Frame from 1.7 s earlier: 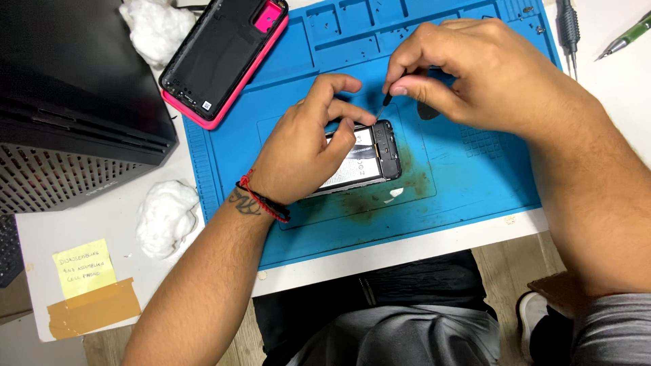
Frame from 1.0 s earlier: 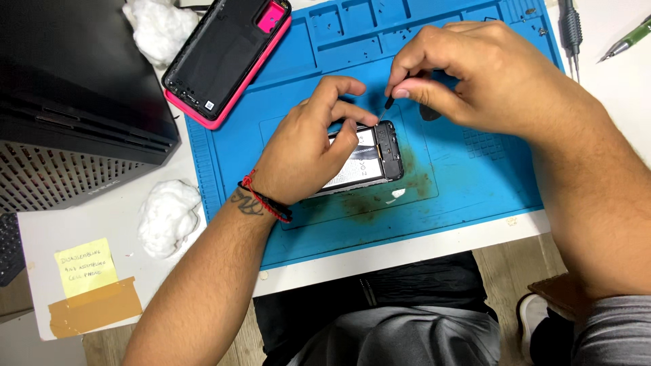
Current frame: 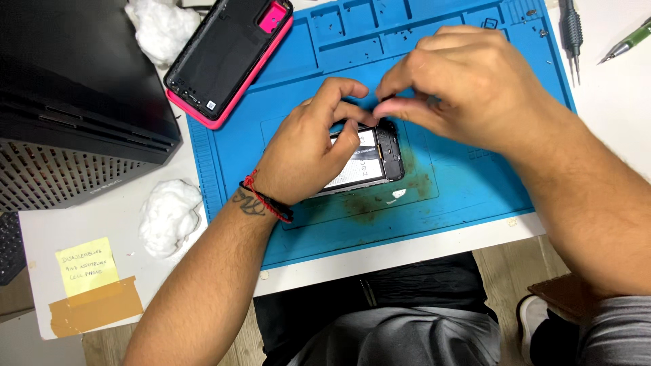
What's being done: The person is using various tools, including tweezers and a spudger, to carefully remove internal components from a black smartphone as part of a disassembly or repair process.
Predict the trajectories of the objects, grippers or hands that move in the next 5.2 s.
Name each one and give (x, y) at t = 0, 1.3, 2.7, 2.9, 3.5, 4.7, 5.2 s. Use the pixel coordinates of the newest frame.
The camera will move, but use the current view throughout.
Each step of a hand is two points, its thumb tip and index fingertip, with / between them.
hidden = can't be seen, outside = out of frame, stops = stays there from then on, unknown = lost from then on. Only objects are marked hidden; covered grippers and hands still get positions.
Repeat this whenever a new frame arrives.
left hand: (353, 124)/(363, 97) (370, 119)/(356, 135) (384, 114)/(379, 121) (391, 122)/(381, 103) (385, 116)/(384, 109) (383, 114)/(386, 114) (386, 113)/(376, 115)
right hand: (369, 113)/(390, 92) (366, 122)/(388, 102) (374, 109)/(382, 104) (367, 119)/(386, 104) (368, 105)/(396, 99) (375, 105)/(388, 104) (376, 105)/(389, 100)

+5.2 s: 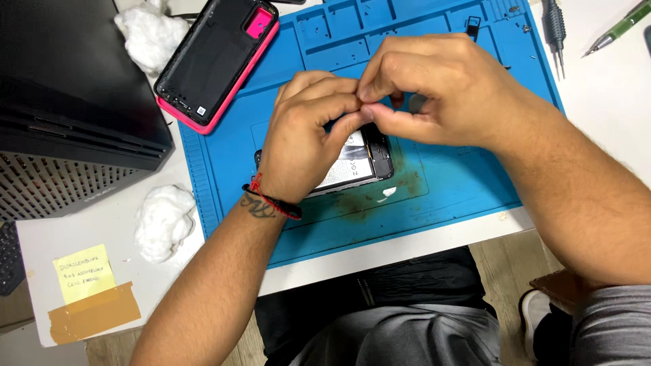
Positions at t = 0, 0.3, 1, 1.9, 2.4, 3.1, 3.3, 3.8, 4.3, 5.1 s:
opened black smartphone: (346, 163) (346, 163) (346, 163) (346, 163) (346, 163) (346, 163) (346, 163) (346, 159) (320, 136) (340, 131)
thin black screwdriver: hidden hidden hidden hidden hidden (293, 83) (301, 91) (341, 122) (307, 97) (317, 104)
metal tweezers with black grip: hidden hidden hidden hidden hidden (438, 70) (438, 70) (431, 66) (426, 35) (431, 30)
left hand: (373, 114)/(364, 116) (385, 124)/(376, 101) (368, 115)/(375, 114) (372, 117)/(361, 112) (372, 114)/(369, 118) (300, 84)/(311, 92) (312, 102)/(297, 116) (358, 195)/(342, 126) (334, 147)/(311, 117) (324, 120)/(308, 124)
right hand: (362, 105)/(374, 100) (358, 112)/(375, 104) (364, 107)/(374, 101) (355, 114)/(369, 103) (353, 115)/(371, 102) (426, 12)/(430, 2) (426, 30)/(420, 24) (433, 80)/(435, 58) (441, 36)/(436, 30) (445, 28)/(438, 22)

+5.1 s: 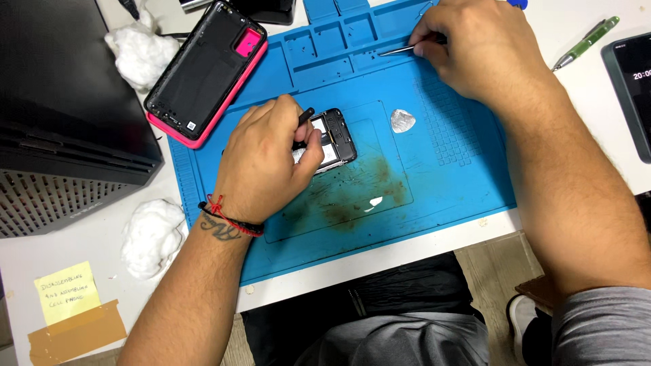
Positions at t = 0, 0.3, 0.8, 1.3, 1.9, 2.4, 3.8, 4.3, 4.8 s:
metal tweezers with black grip: (410, 48) (403, 52) (388, 77) (390, 75) (389, 79) (389, 77) (392, 74) (388, 81) (384, 79)
left hand: (312, 132)/(296, 136) (316, 132)/(298, 139) (326, 134)/(304, 132) stops
right hand: (422, 46)/(415, 40) (416, 46)/(411, 44) (402, 74)/(393, 72) (406, 71)/(396, 70) (401, 79)/(396, 75) (402, 76)/(396, 69) (406, 70)/(400, 67) (399, 81)/(398, 75) (398, 78)/(394, 71)

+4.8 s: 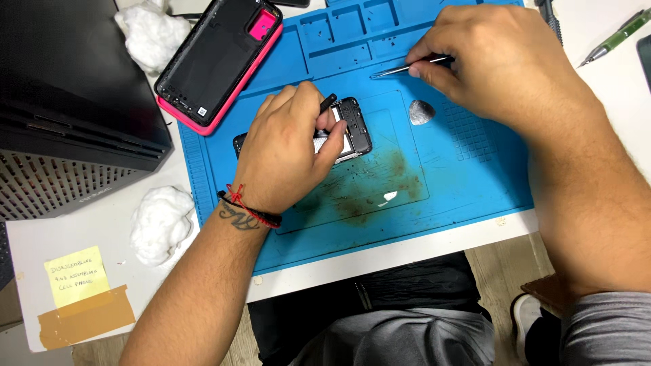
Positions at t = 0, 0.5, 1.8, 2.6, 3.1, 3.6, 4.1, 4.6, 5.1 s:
thin black screwdriver: (325, 104) (326, 104) (325, 149) (331, 155) (335, 158) (332, 153) (328, 83) (357, 96) (357, 96)
metal tweezers with black grip: (404, 68) (402, 68) (378, 102) (381, 103) (387, 103) (394, 85) (386, 83) stops
left hand: (338, 122)/(319, 126) (338, 124)/(320, 125) (304, 148)/(321, 150) (310, 148)/(335, 148) (311, 150)/(332, 150) (309, 146)/(338, 143) (328, 97)/(334, 115) (358, 111)/(356, 108) (359, 110)/(354, 109)
right hand: (418, 67)/(414, 60) (413, 67)/(411, 62) (384, 100)/(380, 99) (384, 101)/(381, 100) (393, 102)/(391, 98) (406, 84)/(401, 76) (390, 71)/(385, 47) (355, 95)/(352, 84) (358, 94)/(356, 87)

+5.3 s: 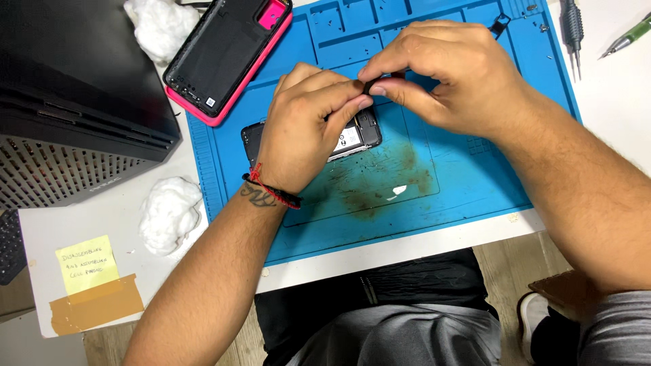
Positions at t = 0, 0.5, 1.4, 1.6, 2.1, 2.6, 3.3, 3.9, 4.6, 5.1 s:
thin black screwdriver: (367, 87) (359, 97) hidden hidden hidden (364, 85) (314, 61) (317, 63) (322, 66) (323, 67)
metal tweezers with black grip: (397, 75) (397, 75) (397, 75) (397, 75) (397, 75) (397, 75) (417, 53) (433, 23) stops
left hand: (369, 101)/(366, 100) (367, 107)/(360, 109) (380, 103)/(363, 82) (368, 96)/(361, 101) (365, 98)/(374, 95) (362, 97)/(360, 91) (317, 76)/(327, 81) (319, 79)/(328, 85) (321, 82)/(330, 88) (323, 82)/(332, 88)
right hand: (367, 87)/(365, 78) (361, 97)/(365, 86) (354, 98)/(378, 82) (356, 97)/(368, 82) (360, 94)/(377, 85) (369, 89)/(371, 49) (432, 55)/(426, 54) (447, 18)/(440, 16) (456, 16)/(449, 14) (454, 17)/(447, 14)

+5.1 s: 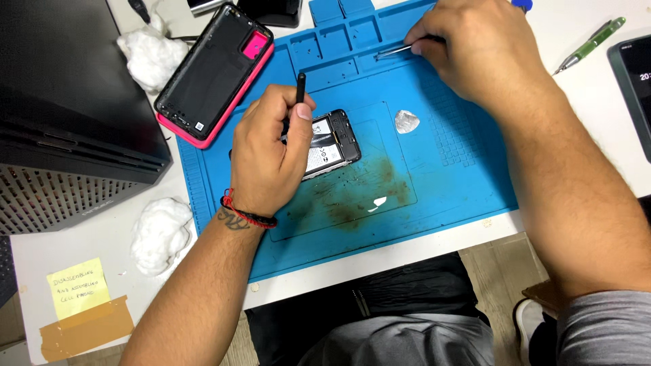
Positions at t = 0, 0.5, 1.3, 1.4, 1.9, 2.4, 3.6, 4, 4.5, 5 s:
thin black screwdriver: (300, 91) (301, 90) (301, 92) (302, 91) (324, 102) (337, 113) (366, 132) (345, 116) (342, 114) (349, 112)
metal tweezers with black grip: (406, 48) (403, 48) (387, 66) (381, 81) (369, 107) (368, 109) (378, 105) (389, 93) (383, 97) hidden
left hand: (300, 105)/(310, 110) (301, 106)/(310, 109) (301, 106)/(308, 114) (301, 105)/(308, 119) (321, 116)/(328, 120) (330, 126)/(336, 124) (345, 139)/(339, 143) (339, 128)/(335, 129) (333, 127)/(330, 128) (350, 124)/(350, 123)
right hand: (420, 43)/(414, 40) (417, 45)/(413, 42) (398, 61)/(394, 62) (389, 80)/(382, 77) (375, 104)/(371, 103) (375, 105)/(372, 105) (387, 104)/(382, 97) (404, 89)/(394, 86) (391, 98)/(385, 86) (349, 106)/(343, 101)

